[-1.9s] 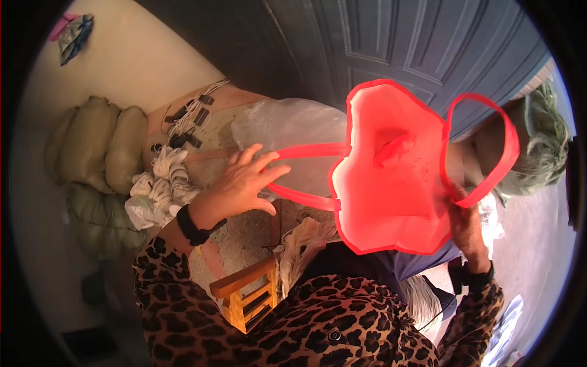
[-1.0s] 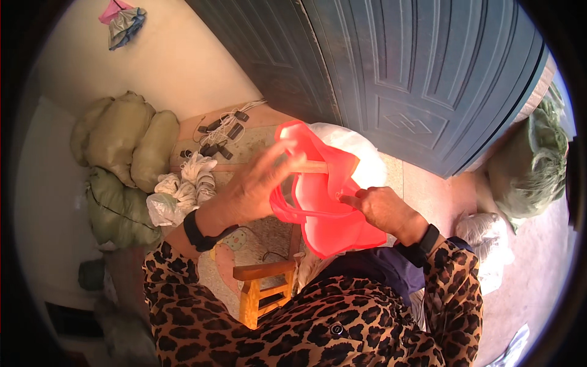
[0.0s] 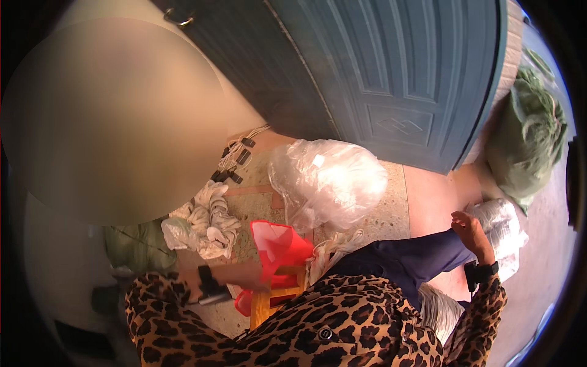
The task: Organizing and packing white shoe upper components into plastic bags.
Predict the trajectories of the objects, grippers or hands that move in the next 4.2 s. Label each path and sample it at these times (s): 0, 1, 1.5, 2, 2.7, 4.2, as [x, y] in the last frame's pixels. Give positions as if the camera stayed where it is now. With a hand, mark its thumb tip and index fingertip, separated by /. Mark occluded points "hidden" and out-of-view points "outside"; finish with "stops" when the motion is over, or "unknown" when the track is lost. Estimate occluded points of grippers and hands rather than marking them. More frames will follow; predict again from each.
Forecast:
red tote bag: [278, 250] [320, 233] stops
left hand: [267, 292]/[262, 284] [392, 181]/[386, 177] [488, 159]/[487, 162] [480, 238]/[478, 239] [440, 297]/[443, 297] [516, 301]/[515, 301]
right hand: [456, 225]/[455, 216] [487, 276]/[490, 271] [479, 326]/[481, 324] [459, 351]/[460, 350] [315, 362]/[316, 361] [464, 338]/[462, 339]

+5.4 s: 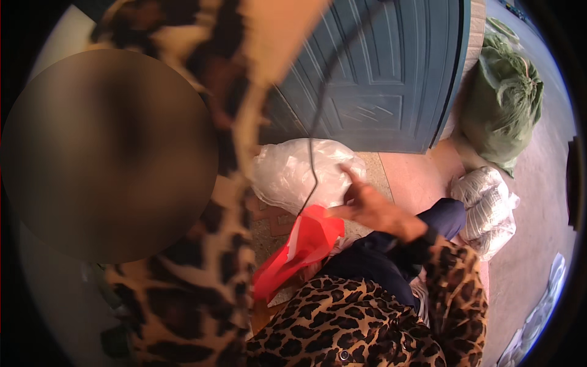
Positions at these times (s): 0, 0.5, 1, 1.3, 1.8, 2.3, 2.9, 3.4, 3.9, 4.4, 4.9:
red tote bag: [303, 246] [303, 246] [303, 246] [305, 250] [309, 249] [313, 239] [292, 224] [306, 218] stops
clear plastic bag: [484, 209] [484, 209] [484, 209] [484, 209] [484, 209] [484, 209] [484, 209] [484, 209] [484, 209] [490, 211] [485, 227]
bundles of white shoe uppers: [484, 211] [484, 211] [484, 211] [484, 211] [484, 211] [484, 211] [484, 211] [484, 211] [484, 211] [489, 211] [487, 227]
right hand: [338, 206]/[344, 174] [376, 150]/[371, 153] [320, 185]/[323, 167] [316, 228]/[324, 208] [358, 233]/[355, 226] [350, 219]/[345, 211] [339, 235]/[337, 219] [507, 294]/[509, 289] [489, 283]/[487, 282] [490, 258]/[491, 258] [497, 236]/[507, 236]

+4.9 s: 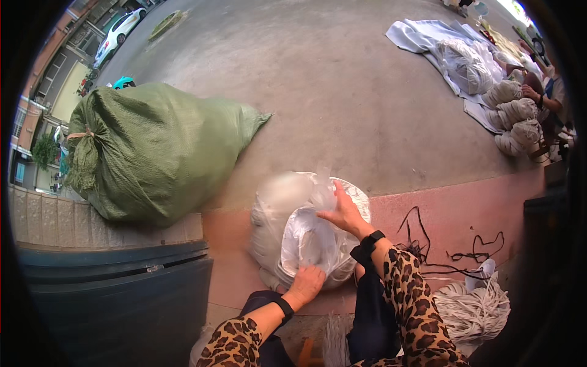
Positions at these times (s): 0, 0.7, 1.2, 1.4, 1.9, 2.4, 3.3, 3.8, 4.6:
clear plastic bag: [307, 228] [316, 276] [308, 328] [308, 323] [311, 309] [314, 303] [315, 310] [315, 307] [317, 303]
bundles of white shoe uppers: [307, 229] [310, 275] [304, 327] [303, 323] [305, 309] [310, 303] [309, 311] [311, 309] [313, 305]
left hand: [320, 279]/[319, 278] [311, 307]/[307, 309] [275, 363]/[284, 365] [305, 356]/[313, 358] [314, 345]/[317, 340] [331, 339]/[334, 338] [336, 353]/[341, 349] [338, 355]/[334, 349] [333, 352]/[328, 351]
right hand: [326, 212]/[334, 188] [339, 342]/[333, 340] outside outside outside [331, 353]/[331, 347] [339, 362]/[348, 353] [353, 343]/[351, 339] [350, 324]/[355, 314]

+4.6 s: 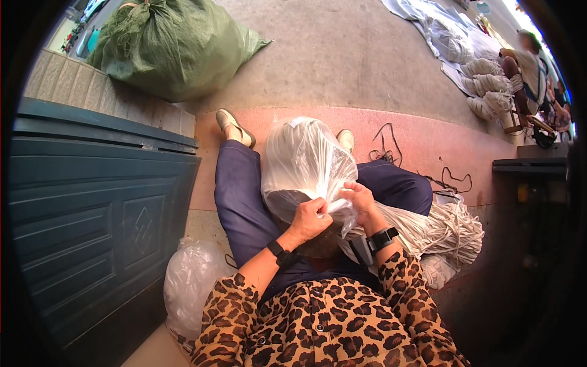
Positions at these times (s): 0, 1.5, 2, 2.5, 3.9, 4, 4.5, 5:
clear plastic bag: [308, 170] [325, 164] [308, 171] [302, 207] [274, 143] [279, 141] [281, 126] [287, 129]
bundles of white shoe uppers: [305, 169] [308, 148] [278, 145] [267, 218] [265, 146] [272, 143] [275, 130] [278, 134]
left hand: [327, 213]/[322, 212] [343, 180]/[344, 159] [315, 176]/[302, 142] [234, 168]/[239, 167] [260, 154]/[270, 158] [272, 149]/[281, 154] [297, 134]/[303, 134] [330, 156]/[321, 143]
right hand: [339, 191]/[342, 185] [339, 186]/[344, 160] [323, 168]/[317, 147] unknown

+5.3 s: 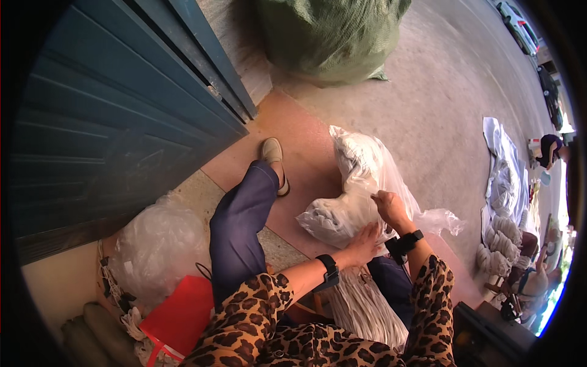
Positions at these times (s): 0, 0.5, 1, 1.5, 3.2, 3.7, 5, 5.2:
clear plastic bag: [362, 193] [365, 200] [370, 206] [374, 213] [352, 251] [353, 251] [358, 254] [365, 257]
bundles of white shoe uppers: [353, 193] [356, 202] [361, 209] [374, 208] [339, 232] [342, 232] [342, 234] [352, 235]
left hand: [378, 247]/[379, 224] [316, 197]/[300, 183] [312, 195]/[307, 193] [294, 185]/[297, 191] [279, 290]/[271, 288] [282, 288]/[270, 289] [286, 286]/[280, 284] [288, 273]/[281, 271]
right hand: [374, 197]/[380, 203] [389, 209]/[395, 215] [396, 225]/[400, 234] [414, 217]/[412, 226] [377, 278]/[380, 281] [381, 270]/[378, 268] [397, 271]/[386, 261] [405, 275]/[396, 267]

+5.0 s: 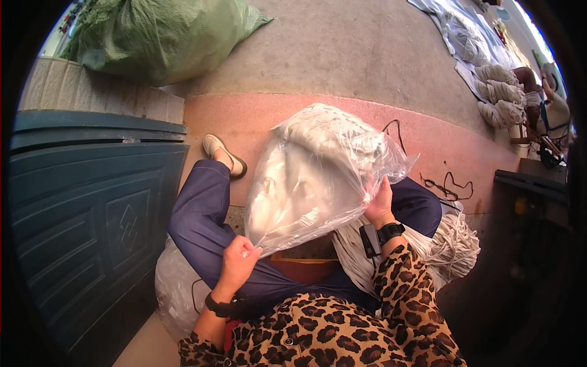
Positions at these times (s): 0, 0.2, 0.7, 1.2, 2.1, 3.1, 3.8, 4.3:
clear plastic bag: [316, 182] [316, 181] [302, 182] [302, 193] [260, 191] [301, 159] [291, 212] [273, 225]
bundles of white shoe uppers: [312, 172] [315, 166] [310, 158] [312, 159] [297, 147] [318, 118] stops
left hand: [259, 250]/[250, 251] [244, 237]/[235, 238] [206, 215]/[194, 216] [188, 183]/[169, 182] [53, 111]/[44, 99] [66, 92]/[57, 76] [168, 263]/[160, 257] [200, 281]/[193, 275]
right hand: [385, 174]/[367, 171] [389, 174]/[371, 171] [389, 162]/[372, 159] [404, 133]/[391, 129] [453, 77]/[451, 81] [410, 131]/[391, 121] [359, 221]/[356, 211] [349, 258]/[352, 249]

